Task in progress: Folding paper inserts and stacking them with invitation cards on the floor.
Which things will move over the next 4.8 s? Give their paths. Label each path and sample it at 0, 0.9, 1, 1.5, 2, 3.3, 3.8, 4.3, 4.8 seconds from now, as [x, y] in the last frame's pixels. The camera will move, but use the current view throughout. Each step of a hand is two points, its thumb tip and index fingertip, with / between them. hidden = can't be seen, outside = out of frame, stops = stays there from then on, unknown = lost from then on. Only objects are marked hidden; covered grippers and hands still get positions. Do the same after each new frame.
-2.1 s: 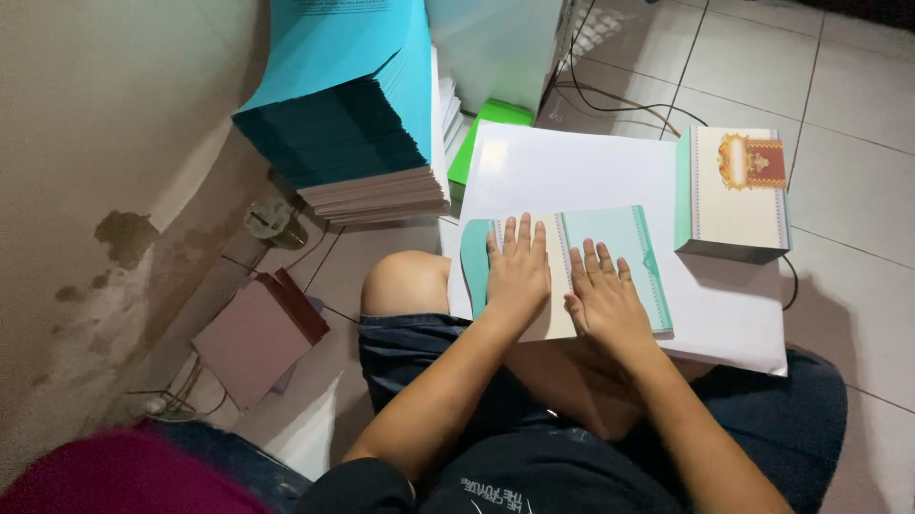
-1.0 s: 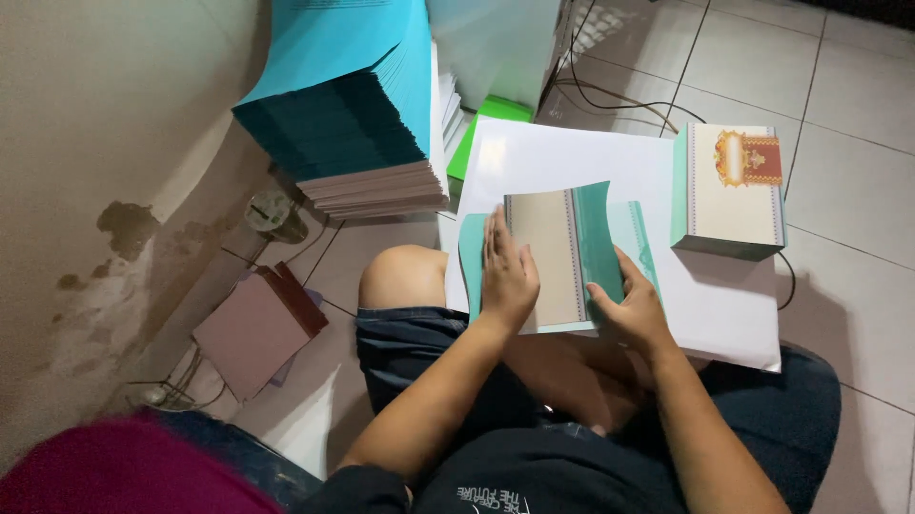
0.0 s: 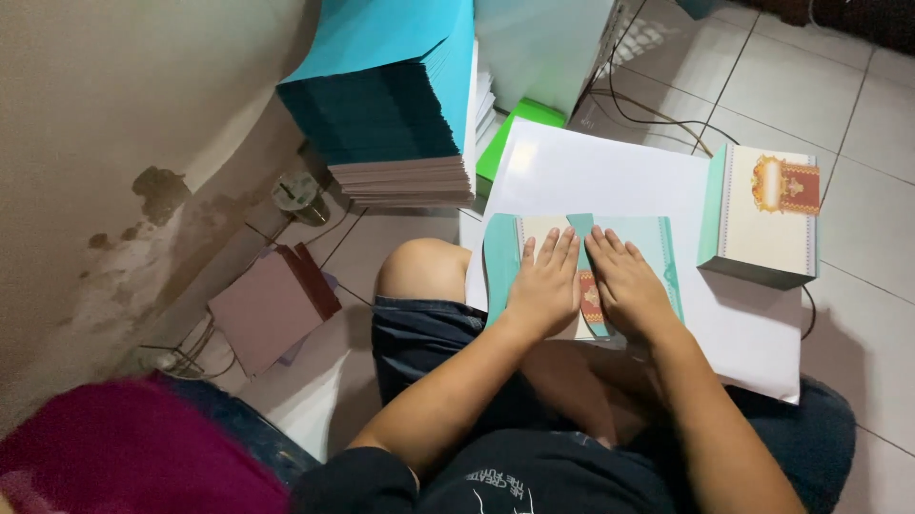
left hand: [576, 276]/[579, 240] [572, 276]/[574, 239] [570, 276]/[572, 238] [564, 276]/[571, 240] [576, 288]/[598, 274] [571, 276]/[571, 238] stops
right hand: [600, 280]/[584, 240] [609, 320]/[595, 280] [610, 329]/[596, 288] [614, 306]/[620, 256] [631, 298]/[632, 272] [597, 320]/[598, 276] [584, 304]/[593, 262] [577, 263]/[581, 225] [577, 253]/[585, 220]

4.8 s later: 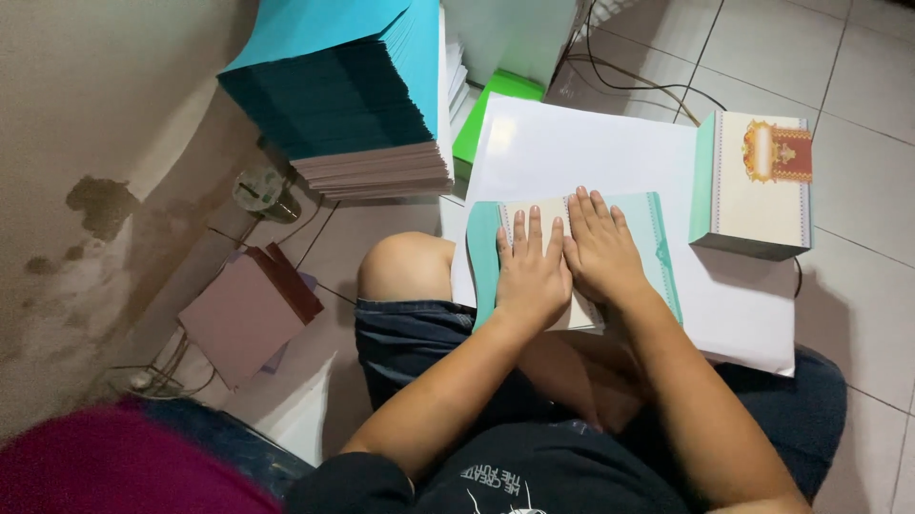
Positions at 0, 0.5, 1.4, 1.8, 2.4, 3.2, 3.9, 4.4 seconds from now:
teal and cream invitation card: [550, 264] [548, 265] [580, 283] [825, 146] [768, 177] stops
teal and cream invitation card: [639, 233] [639, 233] [639, 233] [639, 233] [639, 233] [586, 279] [582, 268] [522, 267]
left hand: [563, 261]/[560, 222] [582, 284]/[591, 245] [605, 328]/[641, 310] [611, 277]/[627, 246] [591, 287]/[595, 250] [596, 288]/[589, 250] [580, 260]/[599, 249] [554, 248]/[553, 191]
right hand: [565, 238]/[571, 202] [593, 286]/[601, 241] [596, 307]/[612, 280] [837, 209]/[839, 217] [800, 214]/[834, 198] [671, 283]/[680, 267] [683, 358]/[734, 283] [576, 300]/[584, 257]

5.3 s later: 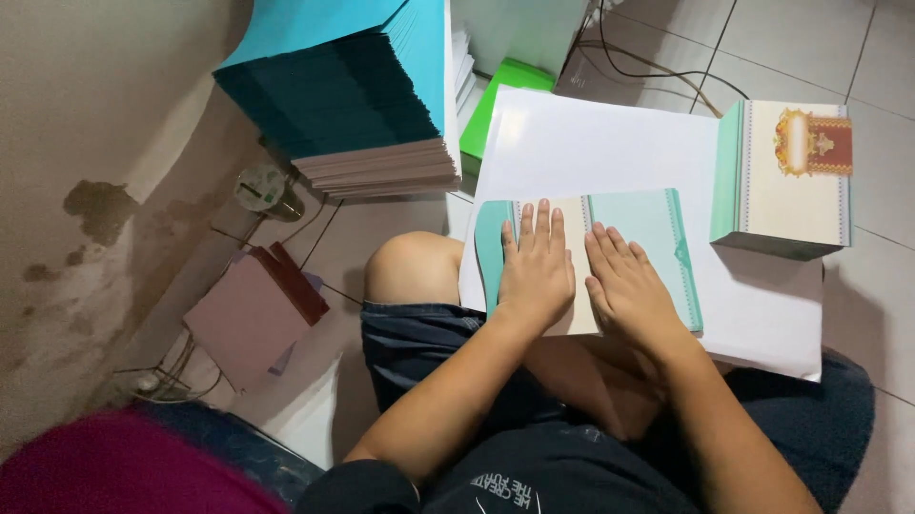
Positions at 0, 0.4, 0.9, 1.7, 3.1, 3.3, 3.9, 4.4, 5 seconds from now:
teal and cream invitation card: [536, 268] [545, 271] [540, 287] [587, 279] [577, 265] [573, 264] [557, 269] stops
left hand: [566, 253]/[558, 214] [563, 249]/[558, 211] [561, 325]/[603, 266] [556, 255]/[567, 220] [563, 262]/[580, 222] [569, 269]/[606, 249] [578, 270]/[586, 233] [570, 263]/[579, 225] [565, 259]/[578, 230]
right hand: [585, 280]/[587, 239] [583, 271]/[592, 228] [694, 274]/[685, 236] [616, 287]/[600, 265] [641, 296]/[649, 246] [632, 296]/[625, 262] [598, 311]/[598, 264] [584, 263]/[586, 219] [581, 238]/[581, 197]

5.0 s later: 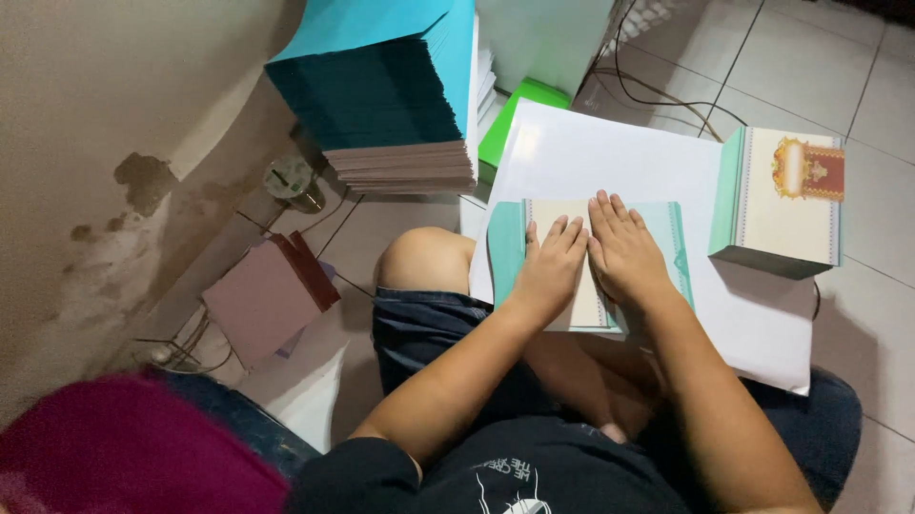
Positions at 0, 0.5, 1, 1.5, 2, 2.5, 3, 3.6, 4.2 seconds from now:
teal and cream invitation card: [569, 266] [566, 263] [583, 271] [842, 167] [795, 190] stops
teal and cream invitation card: [658, 236] [658, 236] [658, 236] [658, 236] [658, 236] [658, 236] [591, 270] [543, 268] [551, 264]
left hand: [572, 259]/[586, 232] [618, 331]/[626, 279] [590, 302]/[628, 290] [631, 271]/[648, 232] [610, 285]/[606, 243] [609, 289]/[605, 252] [594, 301]/[599, 258] [594, 268]/[592, 232] [567, 262]/[569, 220]
right hand: [589, 241]/[591, 204] [653, 265]/[650, 231] [636, 307]/[623, 267] [840, 219]/[854, 221] [802, 217]/[839, 227] [656, 302]/[688, 276] [695, 314]/[613, 270] [614, 312]/[595, 278] [605, 261]/[594, 218]

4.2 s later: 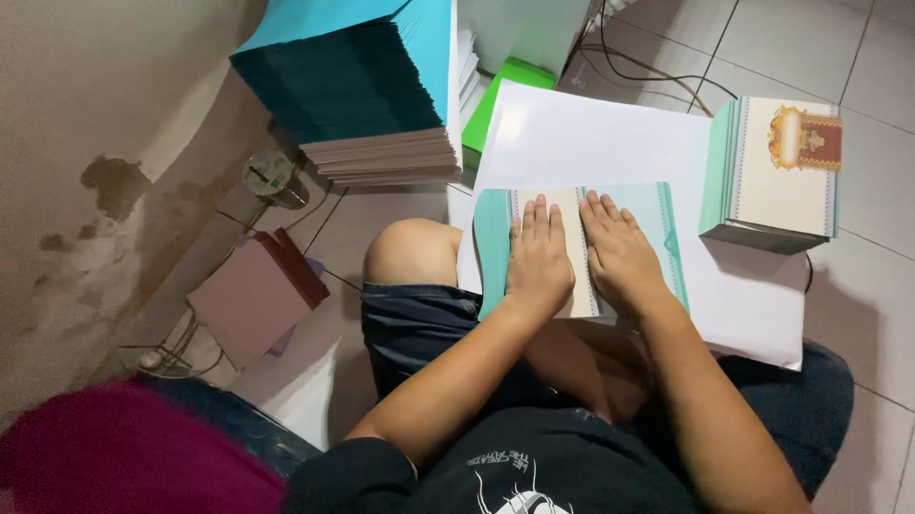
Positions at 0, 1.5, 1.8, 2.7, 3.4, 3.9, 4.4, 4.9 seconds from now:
teal and cream invitation card: [535, 254] [593, 247] [589, 249] [554, 253] [558, 251] [545, 249] stops
left hand: [554, 250]/[554, 206] [574, 201]/[566, 196] [540, 232]/[527, 189] [566, 252]/[568, 212] [561, 257]/[596, 234] [563, 260]/[594, 213] [569, 245]/[562, 206] [568, 243]/[562, 203]
right hand: [592, 247]/[580, 204] [702, 260]/[673, 225] [619, 277]/[643, 228] [594, 271]/[578, 229] [631, 271]/[636, 239] [573, 293]/[600, 234] [580, 302]/[585, 256] [574, 253]/[577, 212]

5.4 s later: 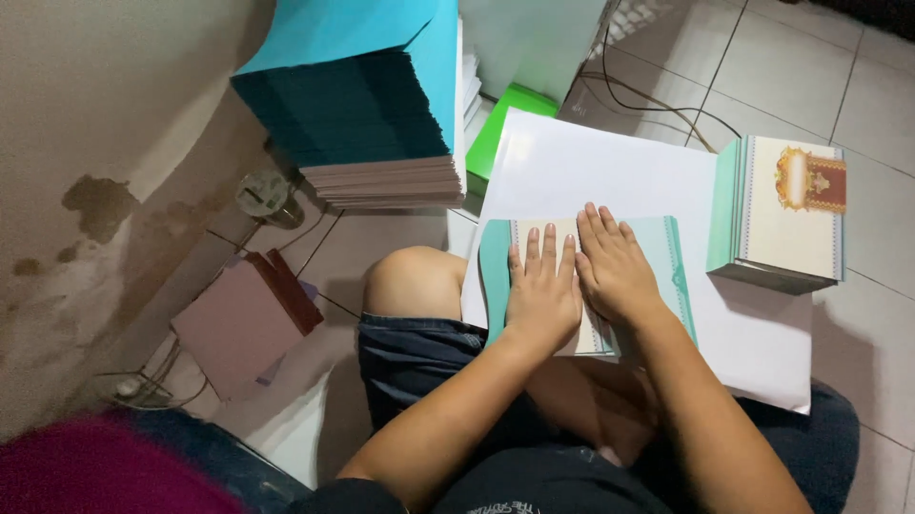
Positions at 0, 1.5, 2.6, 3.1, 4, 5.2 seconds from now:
teal and cream invitation card: [560, 287] [787, 204] stops
teal and cream invitation card: [655, 254] [655, 254] [607, 309] [595, 318] [551, 301] [568, 310]
left hand: [577, 279]/[571, 240] [617, 320]/[613, 272] [613, 321]/[604, 276] [595, 314]/[600, 282] [573, 280]/[573, 242] [571, 333]/[604, 287]
right hand: [574, 257]/[580, 216] [801, 227]/[829, 212] [700, 318]/[709, 299] [656, 331]/[620, 304] [576, 264]/[583, 223] [694, 282]/[681, 249]

